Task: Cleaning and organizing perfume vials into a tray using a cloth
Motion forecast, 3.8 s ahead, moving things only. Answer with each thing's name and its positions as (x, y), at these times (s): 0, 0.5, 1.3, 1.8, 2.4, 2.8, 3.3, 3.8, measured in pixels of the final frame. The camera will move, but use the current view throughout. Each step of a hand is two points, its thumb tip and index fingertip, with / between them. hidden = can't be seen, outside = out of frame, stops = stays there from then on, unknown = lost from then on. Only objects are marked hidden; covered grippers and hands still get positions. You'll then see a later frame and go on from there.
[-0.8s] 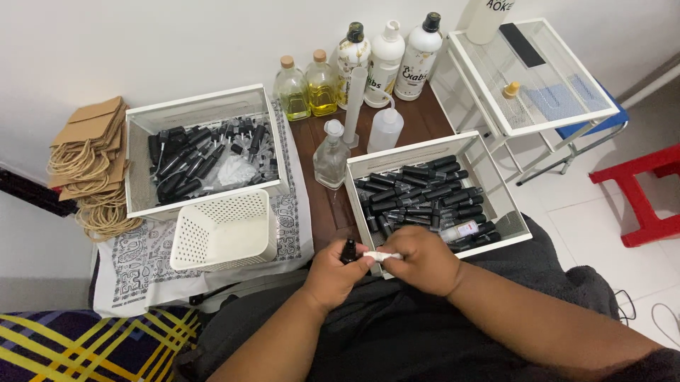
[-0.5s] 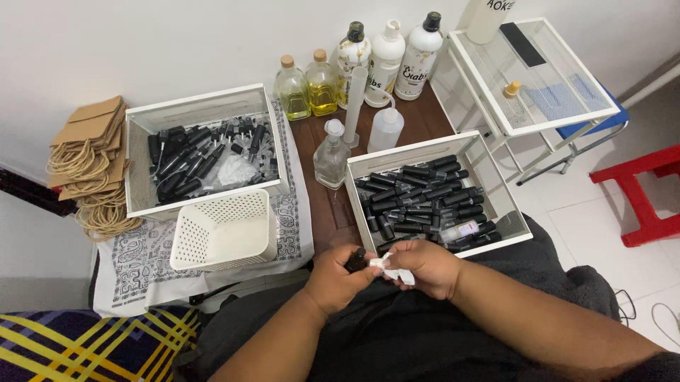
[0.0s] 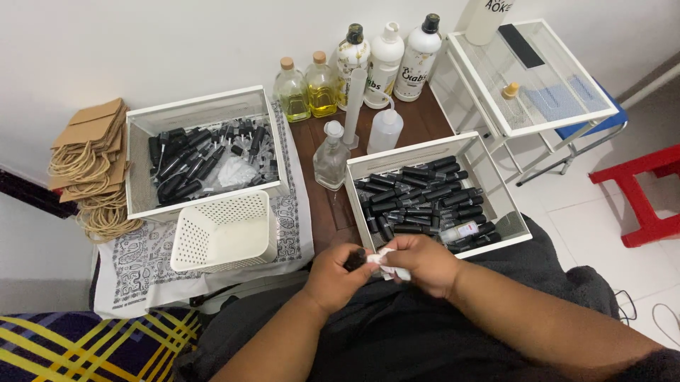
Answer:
black perfume vial: (354, 260) (333, 243) (361, 265) (359, 276) (366, 272) (342, 264) (315, 254) (206, 214)
small white cloth: (389, 266) (407, 251) (406, 260) (391, 276) (399, 285) hidden hidden hidden
clear plastic vial cap: hidden (354, 240) (389, 232) (369, 256) (348, 248) (334, 243) (298, 242) (195, 201)
left hand: (377, 263)/(369, 250) (359, 247)/(351, 238) (367, 263)/(373, 257) (363, 259)/(376, 257) (366, 260)/(368, 277) (322, 233)/(348, 252) (291, 229)/(306, 238) (213, 204)/(201, 204)
right hand: (384, 259)/(384, 258) (396, 239)/(394, 245) (388, 239)/(382, 230) (374, 257)/(371, 249) (377, 267)/(374, 261) (431, 209)/(431, 212) (416, 241)/(419, 240) (415, 242)/(419, 243)

